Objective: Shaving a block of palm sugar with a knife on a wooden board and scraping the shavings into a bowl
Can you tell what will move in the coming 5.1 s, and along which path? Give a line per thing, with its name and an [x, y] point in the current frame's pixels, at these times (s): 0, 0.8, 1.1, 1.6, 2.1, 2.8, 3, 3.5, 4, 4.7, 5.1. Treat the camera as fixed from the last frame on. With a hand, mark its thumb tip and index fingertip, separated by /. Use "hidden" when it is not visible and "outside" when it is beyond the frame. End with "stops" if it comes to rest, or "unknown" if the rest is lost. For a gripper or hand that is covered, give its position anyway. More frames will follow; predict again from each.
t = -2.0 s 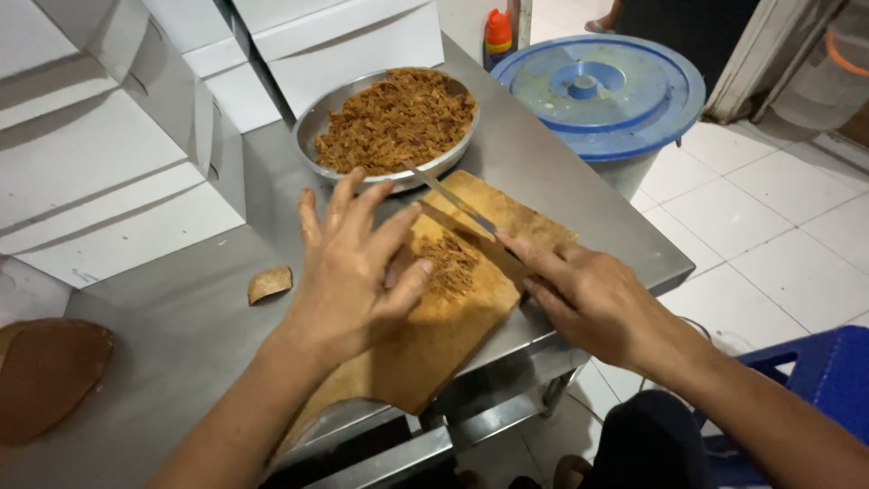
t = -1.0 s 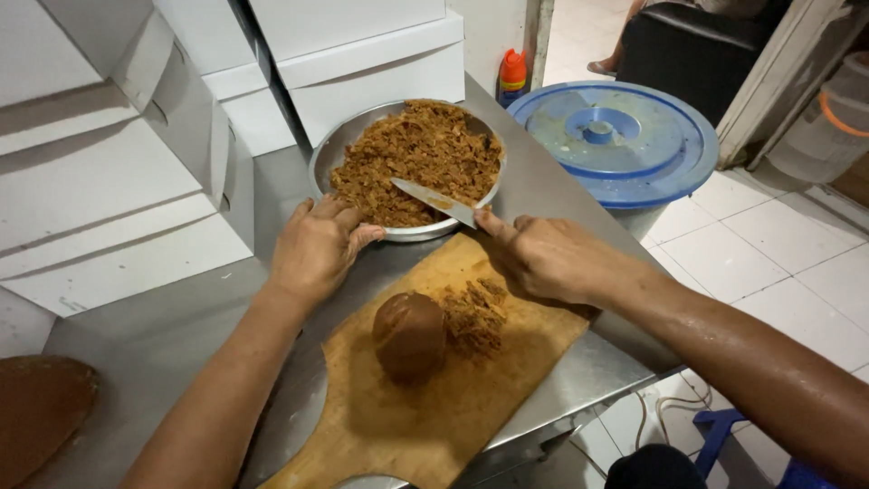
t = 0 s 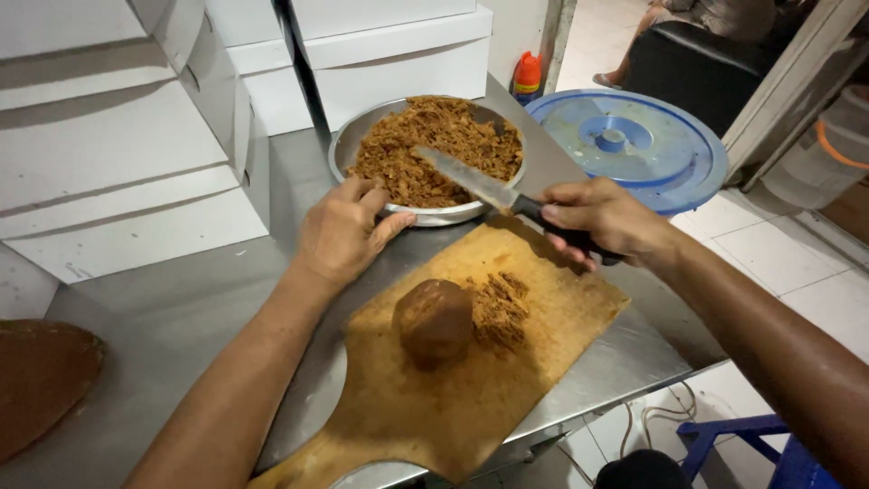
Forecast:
kitchen knife with black handle: [500, 194] [565, 228] [653, 272] [640, 290] [634, 293] [644, 267] [642, 251] [649, 211] [666, 175] [640, 180] [639, 180]
left hand: [409, 219]/[384, 205] [412, 222]/[374, 218] [401, 224]/[373, 212] [387, 232]/[368, 207] [382, 229]/[366, 209] [313, 294]/[308, 207] [182, 305]/[175, 241] [194, 293]/[215, 278] [515, 235]/[526, 213] [495, 222]/[494, 223] [502, 220]/[496, 230]
right hand: [550, 214]/[535, 222] [618, 249]/[644, 273] [724, 301]/[751, 321] [707, 311]/[736, 334] [705, 318]/[728, 335] [712, 299]/[736, 313] [708, 287]/[729, 310] [701, 268]/[727, 303] [685, 256]/[691, 293] [666, 267]/[671, 297] [664, 272]/[669, 296]

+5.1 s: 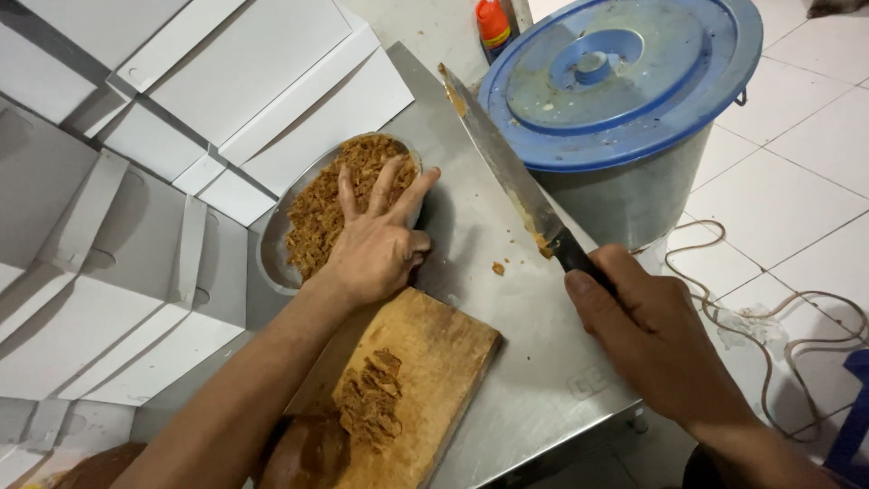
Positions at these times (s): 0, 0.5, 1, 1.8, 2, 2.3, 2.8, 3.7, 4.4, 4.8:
kitchen knife with black handle: [516, 179] [519, 181] [520, 181] [513, 182] [510, 181] [508, 178] [511, 178] [513, 174] [514, 191] [494, 206]
left hand: [418, 256]/[416, 267] [414, 258]/[404, 265] [329, 229]/[319, 217] [489, 272]/[495, 274] [479, 259]/[482, 276] [481, 259]/[485, 276] [486, 229]/[493, 240] [492, 262]/[495, 277] [298, 212]/[300, 214] [284, 223]/[285, 195]
right hand: [576, 281]/[592, 307] [575, 281]/[590, 306] [575, 280]/[594, 310] [567, 285]/[583, 308] [565, 285]/[582, 310] [565, 283]/[578, 307] [566, 283]/[577, 304] [569, 284]/[579, 303] [578, 293]/[585, 315] [562, 316]/[559, 321]

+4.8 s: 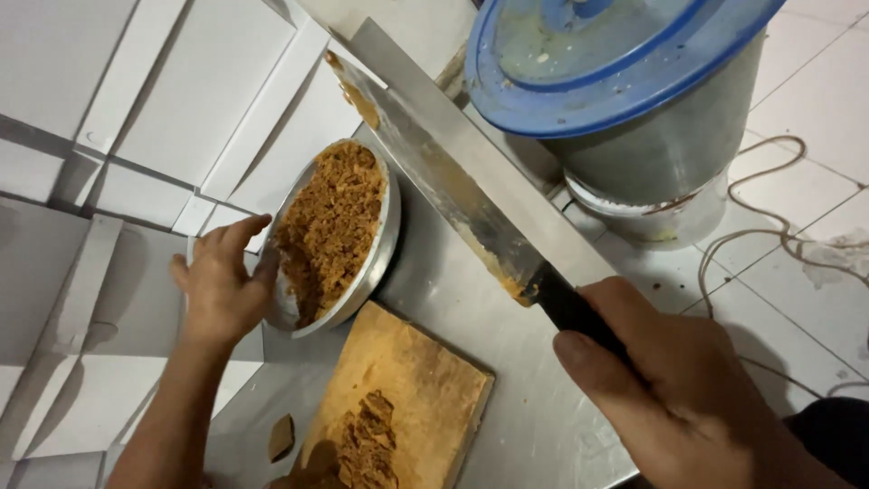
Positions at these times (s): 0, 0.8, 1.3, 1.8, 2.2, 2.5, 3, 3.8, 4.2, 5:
kitchen knife with black handle: [468, 217] [546, 190] [495, 467] [433, 458] [442, 395] [470, 390] [424, 438] [363, 429] [361, 420] [365, 420]
rounded brown palm sugar block: [307, 480] [307, 480] outside outside [297, 459] [285, 477] outside [348, 454] [357, 449] [358, 447]
left hand: [272, 254]/[270, 223] outside/[303, 379] outside/[262, 449] outside/[285, 455] [327, 477]/[315, 405] outside/[282, 428] outside/[321, 446] [323, 416]/[323, 423] [331, 413]/[326, 417] [332, 411]/[323, 419]
right hand: [566, 345]/[567, 348] [633, 310]/[632, 302] outside outside [511, 450]/[559, 439] [543, 455]/[566, 438] outside/[503, 481] outside/[408, 429] outside/[411, 429] outside/[416, 425]

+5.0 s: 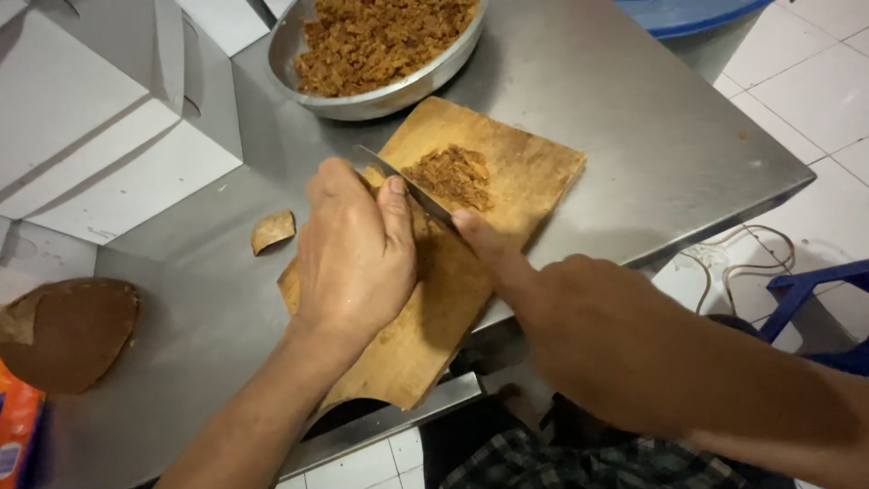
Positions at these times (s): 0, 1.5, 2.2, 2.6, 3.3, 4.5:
kitchen knife with black handle: [424, 200] [426, 216] [457, 199] [440, 201] [425, 210] [444, 230]
rounded brown palm sugar block: [411, 224] [416, 237] [380, 236] [381, 226] [387, 227] [391, 244]
left hand: [390, 181]/[364, 198] [388, 177]/[364, 190] [348, 177]/[362, 234] [396, 204]/[367, 197] [405, 208]/[367, 209] [398, 205]/[393, 214]
right hand: [556, 331]/[471, 218] [473, 284]/[444, 213] [517, 252]/[475, 186] [504, 256]/[454, 194] [496, 322]/[457, 225] [475, 275]/[434, 215]

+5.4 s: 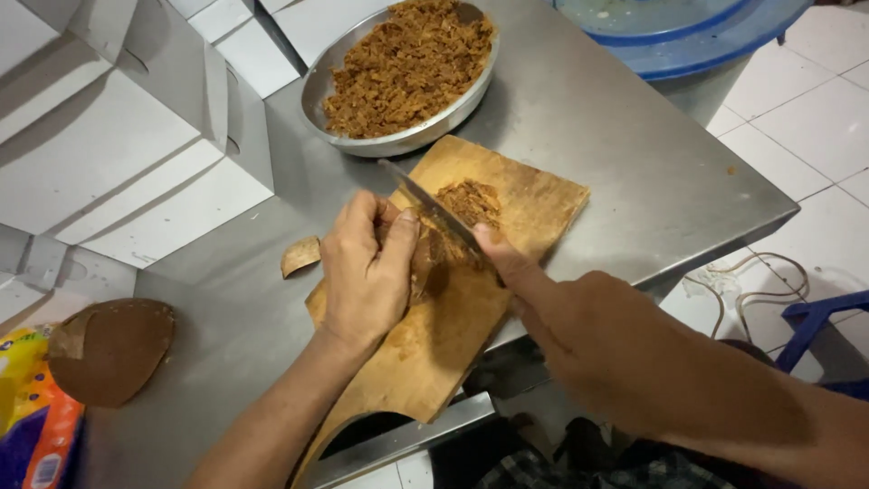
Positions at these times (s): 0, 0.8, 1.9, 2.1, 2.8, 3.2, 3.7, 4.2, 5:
kitchen knife with black handle: [445, 217] [440, 231] [466, 234] [474, 232] [469, 243] [465, 231] [456, 240] [459, 239] [464, 259]
rounded brown palm sugar block: [424, 251] [425, 256] [418, 242] [429, 222] [441, 245] [448, 247] [439, 252] [431, 257] [413, 263]
left hand: [404, 215]/[389, 236] [403, 220]/[389, 236] [442, 228]/[422, 217] [443, 193]/[419, 202] [424, 204]/[412, 217] [429, 202]/[411, 221] [424, 200]/[409, 222] [409, 196]/[401, 221] [405, 193]/[388, 231]
right hand: [515, 306]/[479, 224] [525, 325]/[474, 262] [515, 301]/[482, 249] [522, 301]/[490, 229] [494, 291]/[463, 264] [511, 313]/[484, 235] [514, 313]/[464, 226] [496, 299]/[469, 223] [490, 296]/[460, 238]

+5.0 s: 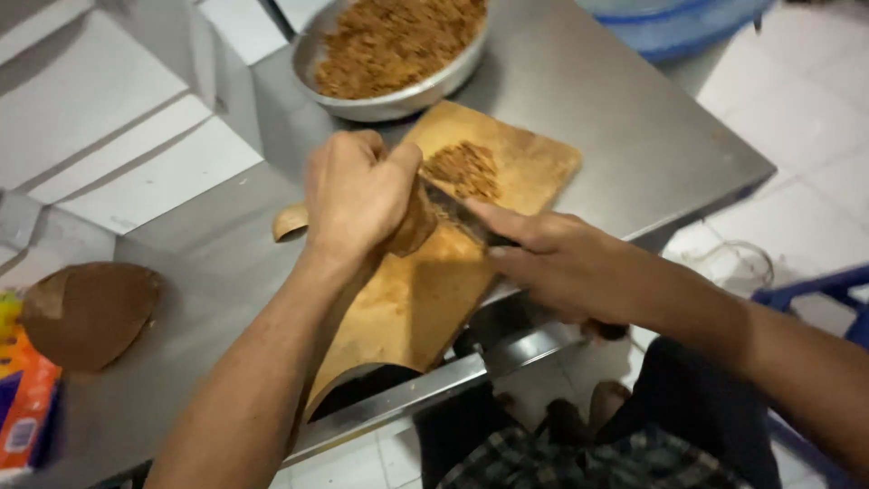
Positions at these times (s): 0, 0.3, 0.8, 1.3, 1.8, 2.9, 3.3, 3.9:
kitchen knife with black handle: [462, 215] [462, 195] [470, 179] [473, 199] [468, 201] [467, 167] [455, 179] [455, 187]
rounded brown palm sugar block: [410, 221] [384, 215] [390, 220] [378, 228] [384, 230] [379, 225] [376, 226] [384, 226]
left hand: [404, 151]/[385, 190] [374, 164]/[353, 186] [376, 171]/[370, 197] [354, 184]/[360, 209] [358, 185]/[366, 210] [355, 184]/[354, 211] [350, 188]/[356, 211] [356, 188]/[363, 209]
right hand: [487, 247]/[457, 198] [529, 233]/[486, 183] [539, 223]/[493, 164] [542, 244]/[495, 192] [524, 253]/[479, 197] [538, 217]/[494, 168] [520, 227]/[483, 179] [516, 232]/[475, 187]

